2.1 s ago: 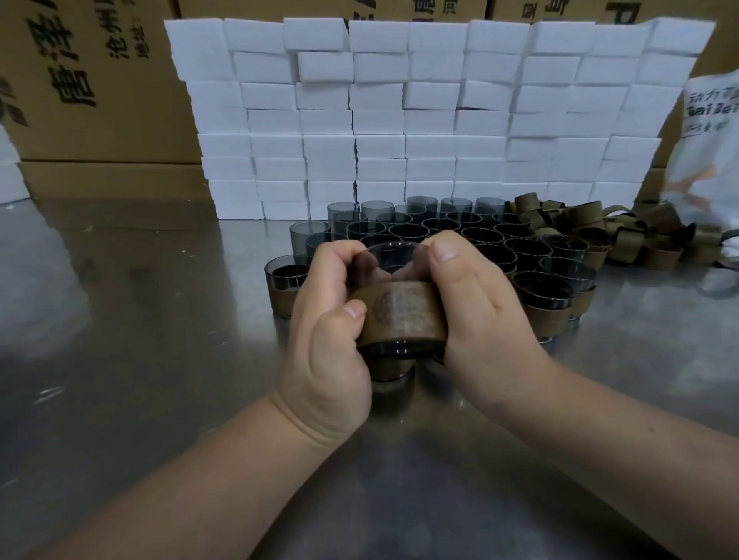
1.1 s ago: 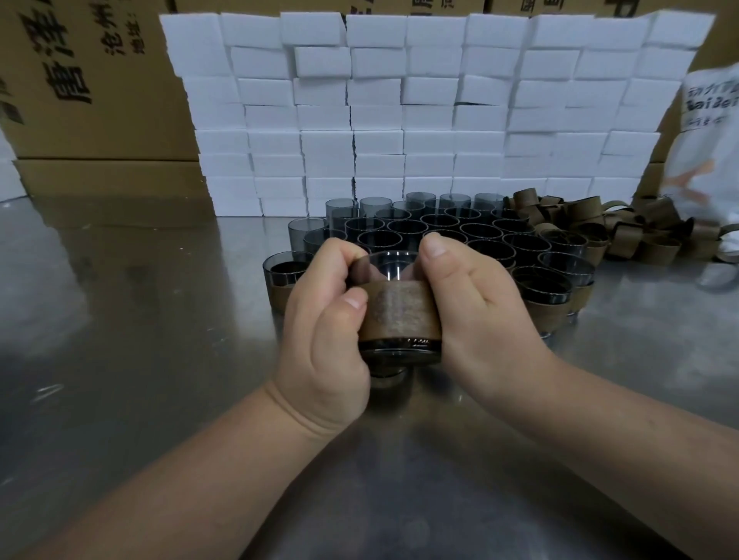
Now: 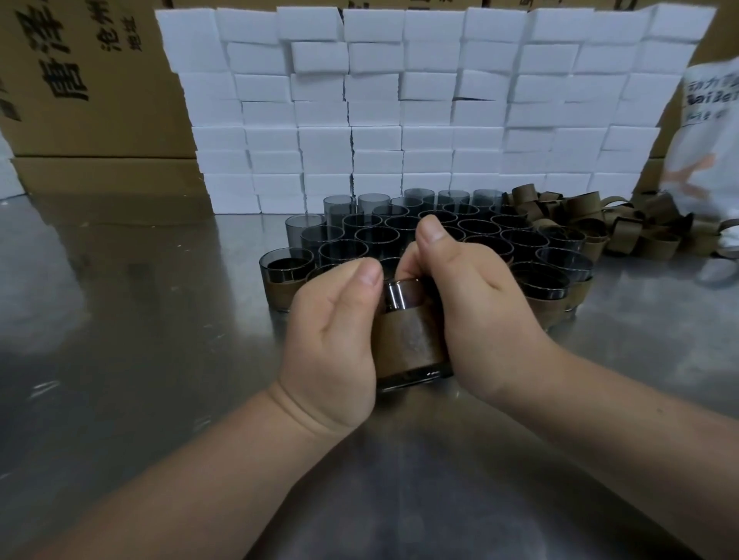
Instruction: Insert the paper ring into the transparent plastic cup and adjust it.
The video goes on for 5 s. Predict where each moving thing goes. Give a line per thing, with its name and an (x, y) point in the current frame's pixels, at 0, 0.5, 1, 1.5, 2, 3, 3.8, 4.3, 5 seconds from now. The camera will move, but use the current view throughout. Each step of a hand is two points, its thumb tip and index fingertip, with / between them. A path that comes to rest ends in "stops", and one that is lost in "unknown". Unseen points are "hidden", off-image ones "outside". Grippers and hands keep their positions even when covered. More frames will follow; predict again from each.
smoky transparent cup with brown band: (409, 334) (410, 335) (407, 335) (410, 339) (443, 251) (409, 242) (410, 253) stops
left hand: (376, 261)/(371, 321) (374, 256)/(367, 321) (373, 247)/(378, 324) (373, 251)/(374, 329) (367, 264)/(367, 232) (410, 302)/(400, 264) stops
right hand: (411, 221)/(409, 307) (416, 224)/(411, 312) (422, 218)/(410, 311) (421, 216)/(412, 311) (505, 129)/(455, 223) (404, 246)/(405, 250) (582, 244)/(570, 218) (580, 250)/(559, 249) (539, 226)/(539, 221)

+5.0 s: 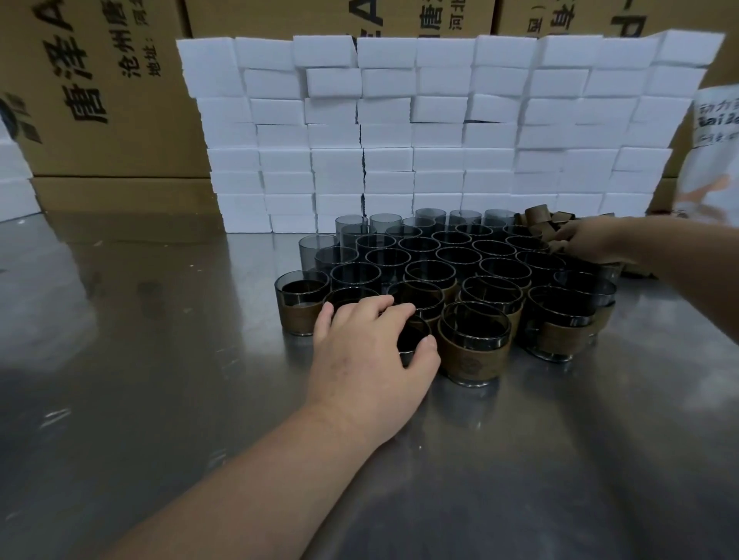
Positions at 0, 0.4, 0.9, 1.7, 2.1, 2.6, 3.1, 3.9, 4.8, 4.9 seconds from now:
smoky transparent cup: (580, 266) (580, 266) (580, 266) (580, 266) (587, 261) (590, 254) (544, 168) (414, 285) (413, 275) (419, 277)
brown paper ring: hidden hidden (589, 228) (606, 216) (626, 220) (641, 207) (627, 156) (525, 223) (460, 297) (459, 295)
left hand: (431, 325)/(420, 285) (433, 327)/(422, 286) (431, 325)/(421, 284) (431, 327)/(420, 285) (430, 327)/(420, 288) (432, 326)/(417, 286) (476, 346)/(398, 242) (447, 312)/(375, 245) (438, 317)/(372, 233) (441, 322)/(376, 236)
right hand: (554, 248)/(554, 243) (554, 248)/(549, 245) (552, 245)/(563, 249) (595, 241)/(579, 254) (597, 273)/(579, 242) (599, 245)/(610, 248) (577, 156)/(560, 168) (486, 243)/(521, 174) (482, 268)/(447, 218) (480, 271)/(450, 208)

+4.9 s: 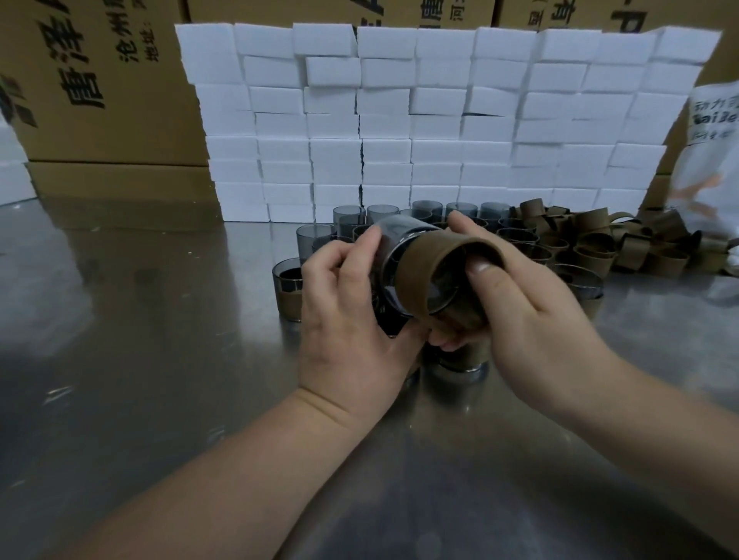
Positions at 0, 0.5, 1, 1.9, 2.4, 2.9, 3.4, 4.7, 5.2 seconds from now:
smoky transparent cup: (412, 263) (426, 249) (420, 253) (423, 257) (429, 266) (432, 272) (431, 281) (419, 284) (419, 287)
brown paper ring: (449, 279) (451, 284) (432, 290) (427, 281) (432, 275) (436, 275) (433, 280) (420, 284) (419, 287)
left hand: (433, 307)/(372, 222) (430, 296)/(374, 222) (404, 278)/(371, 227) (386, 276)/(381, 229) (385, 266)/(385, 236) (384, 262)/(385, 239) (381, 261)/(380, 238) unknown
right hand: (470, 256)/(443, 196) (476, 272)/(447, 212) (427, 301)/(434, 210) (437, 323)/(448, 225) (449, 314)/(455, 227) (464, 312)/(457, 245) (453, 308)/(478, 229) (452, 283)/(426, 246) (468, 283)/(421, 249)

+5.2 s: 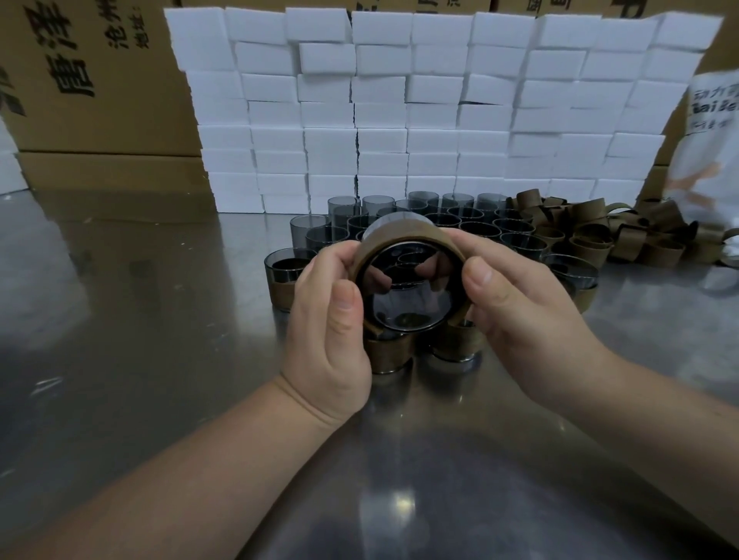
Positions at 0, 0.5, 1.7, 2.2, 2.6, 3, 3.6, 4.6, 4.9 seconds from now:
smoky transparent cup: (409, 275) (413, 278) (416, 280) (416, 317) (424, 330) (429, 335) (430, 339) (481, 197) (578, 183)
brown paper ring: (409, 275) (412, 274) (415, 267) (417, 331) (422, 340) (425, 342) (427, 344) (465, 201) (566, 183)
right hand: (458, 270)/(412, 237) (460, 262)/(409, 247) (461, 268)/(414, 233) (440, 319)/(406, 245) (432, 327)/(417, 287) (431, 329)/(430, 303) (431, 325)/(429, 307) (476, 220)/(480, 227) (576, 187)/(570, 221)

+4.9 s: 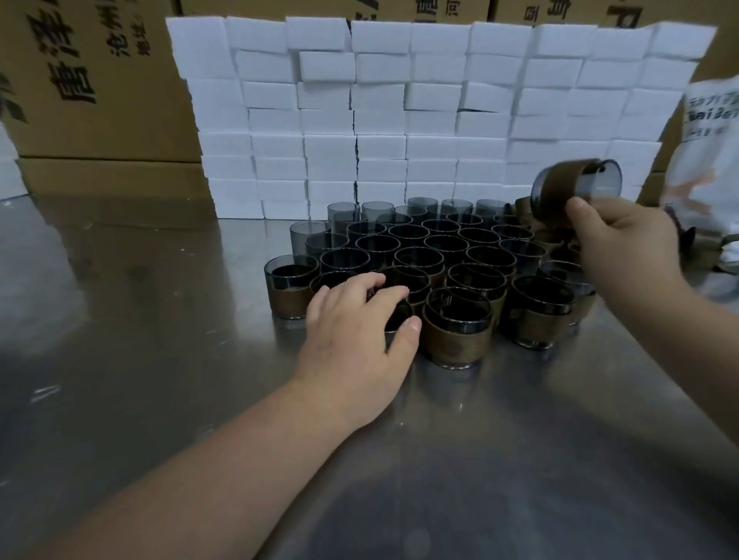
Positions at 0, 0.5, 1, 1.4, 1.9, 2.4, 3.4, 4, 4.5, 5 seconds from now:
smoky transparent cup: (576, 191) (582, 261) (566, 259) (544, 256) stops
brown paper ring: (565, 191) (580, 267) (566, 266) (539, 265) stops
smoky transparent cup: (522, 255) (522, 255) (522, 255) (522, 255) (522, 255) (522, 255) (522, 255) (522, 255) (499, 246) (498, 246)
brown paper ring: hidden hidden hidden (591, 244) (591, 244) (589, 246) (608, 163) (506, 213) (508, 223) (509, 222)
left hand: (413, 306)/(409, 274) (409, 310)/(410, 285) stops
right hand: (574, 195)/(569, 228) (583, 249)/(572, 257) (609, 251)/(604, 246) (586, 261)/(570, 255) (594, 267)/(597, 238) (577, 267)/(581, 253) (580, 184)/(600, 144) (521, 253)/(490, 244) (512, 259)/(507, 262) (512, 269)/(518, 265)

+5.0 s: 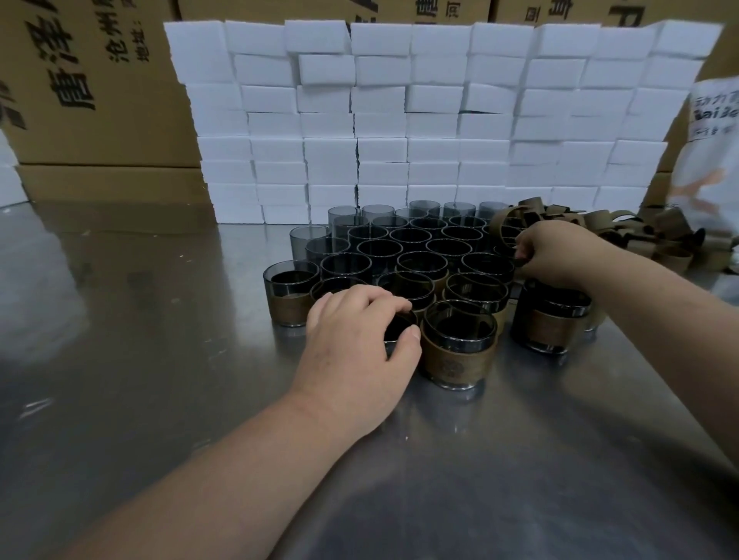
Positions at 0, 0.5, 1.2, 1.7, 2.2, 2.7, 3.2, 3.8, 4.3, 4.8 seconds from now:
smoky transparent cup: (509, 253) (502, 215) (406, 261) (370, 282) (388, 283) (407, 264) (397, 263) (398, 261) (402, 264) (409, 272)
brown paper ring: (514, 225) (523, 160) (400, 159) (453, 192) (434, 295) (434, 301) (418, 292) (419, 281) stops
left hand: (416, 320)/(417, 293) (415, 314)/(414, 291) (427, 310)/(357, 225) (416, 307)/(361, 224) (415, 298)/(372, 234) (441, 330)/(389, 219) (396, 309)/(365, 217) (378, 286)/(363, 223) (383, 284)/(364, 221) (386, 284)/(372, 228)
right hand: (517, 273)/(524, 268) (505, 208)/(509, 207) (401, 223)/(448, 231) (458, 154)/(485, 153) (444, 276)/(414, 231) (441, 273)/(428, 224) (421, 289)/(414, 234) (438, 288)/(421, 227) (433, 280)/(430, 228) (432, 284)/(437, 236)

